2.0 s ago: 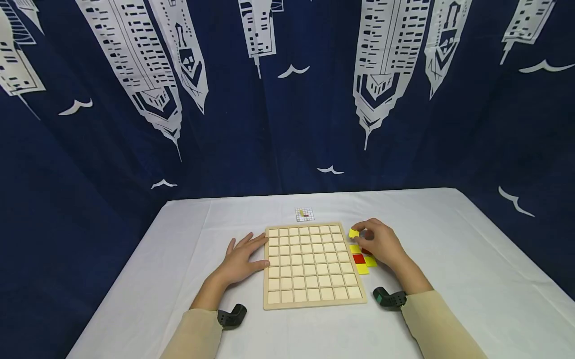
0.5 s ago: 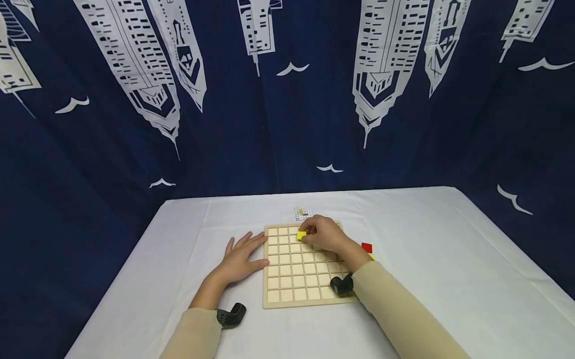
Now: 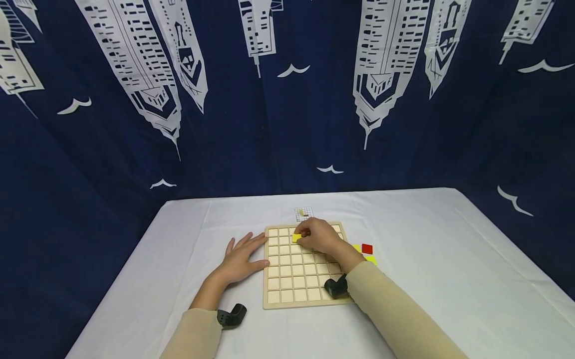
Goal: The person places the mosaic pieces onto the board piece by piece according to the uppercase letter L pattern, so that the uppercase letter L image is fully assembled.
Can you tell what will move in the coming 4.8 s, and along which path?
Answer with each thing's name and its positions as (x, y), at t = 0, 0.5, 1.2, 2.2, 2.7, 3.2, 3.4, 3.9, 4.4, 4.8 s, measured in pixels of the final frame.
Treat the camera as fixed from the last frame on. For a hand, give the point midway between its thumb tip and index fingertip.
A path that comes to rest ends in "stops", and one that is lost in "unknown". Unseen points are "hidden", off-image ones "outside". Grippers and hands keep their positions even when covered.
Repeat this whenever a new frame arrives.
yellow square tile: (357, 248) (357, 248) (357, 248) (357, 248) (357, 248) (355, 249) (356, 245) (356, 244) (355, 240) (345, 238)
right hand: (302, 239) (302, 239) (314, 229) (350, 231) (359, 236) (359, 244) (359, 243) (360, 245) (359, 240) (350, 238)

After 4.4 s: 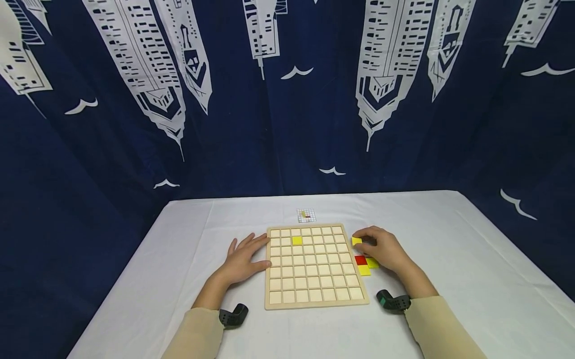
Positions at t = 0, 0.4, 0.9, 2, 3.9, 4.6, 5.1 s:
yellow square tile: (357, 241) (347, 239) (333, 237) (302, 247) (298, 250) stops
right hand: (361, 241) (352, 240) (337, 239) (306, 249) (320, 242) (352, 240) (370, 253)

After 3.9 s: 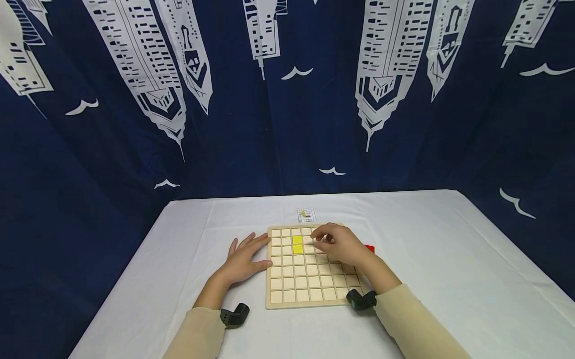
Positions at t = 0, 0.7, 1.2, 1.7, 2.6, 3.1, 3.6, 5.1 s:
yellow square tile: (373, 264) (373, 264) (373, 264) (372, 261) (373, 260) (372, 259) (367, 253) (309, 254)
right hand: (320, 242) (352, 240) (370, 252) (374, 261) (376, 261) (376, 261) (372, 255) (315, 256)

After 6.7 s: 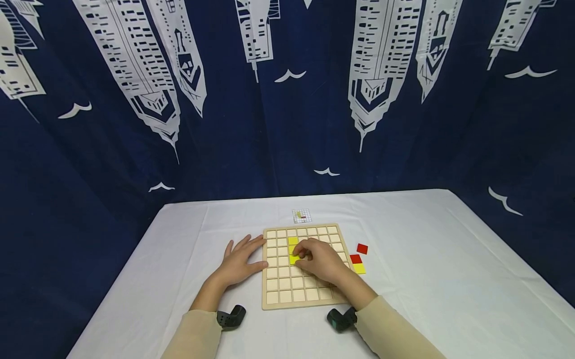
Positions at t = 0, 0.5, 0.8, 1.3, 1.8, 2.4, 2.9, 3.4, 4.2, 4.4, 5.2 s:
yellow square tile: (359, 268) (359, 268) (359, 268) (359, 268) (359, 268) (358, 268) (361, 263) (362, 262) (350, 255) (343, 253) (313, 261)
right hand: (302, 260) (317, 255) (330, 252) (352, 251) (364, 260) (363, 266) (364, 262) (363, 262) (352, 257) (345, 256) (318, 265)

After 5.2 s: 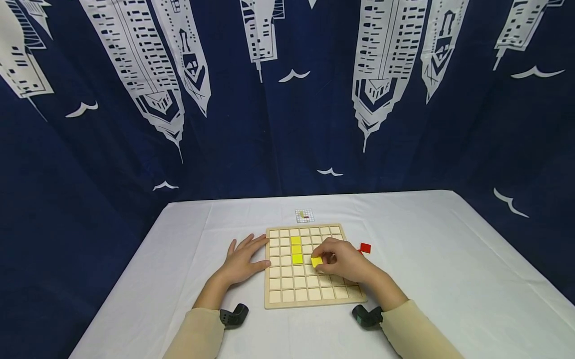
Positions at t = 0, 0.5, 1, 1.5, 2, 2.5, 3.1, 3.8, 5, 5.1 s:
yellow square tile: (316, 261) (302, 268) stops
red square tile: (366, 248) (366, 248) (366, 248) (366, 248) (366, 248) (366, 248) (365, 247) (365, 245) (349, 241) (346, 242)
right hand: (321, 265) (306, 269) (303, 271) (303, 271) (306, 267) (327, 246) (358, 236) (368, 247) (351, 241) (348, 242)

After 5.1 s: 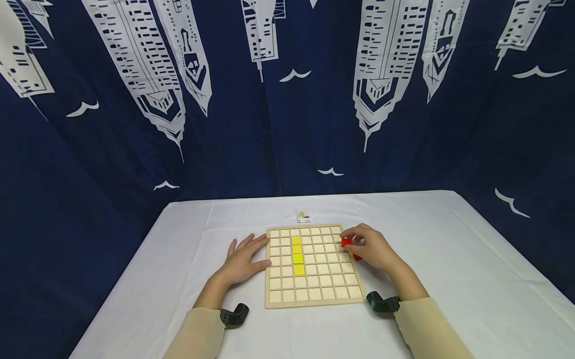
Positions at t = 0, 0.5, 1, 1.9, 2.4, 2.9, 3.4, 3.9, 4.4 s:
red square tile: (347, 242) (333, 252) (319, 262) (312, 268) stops
right hand: (349, 242) (335, 253) (320, 265) (314, 270) (315, 268) (332, 253) (352, 246) (361, 254) (363, 253)

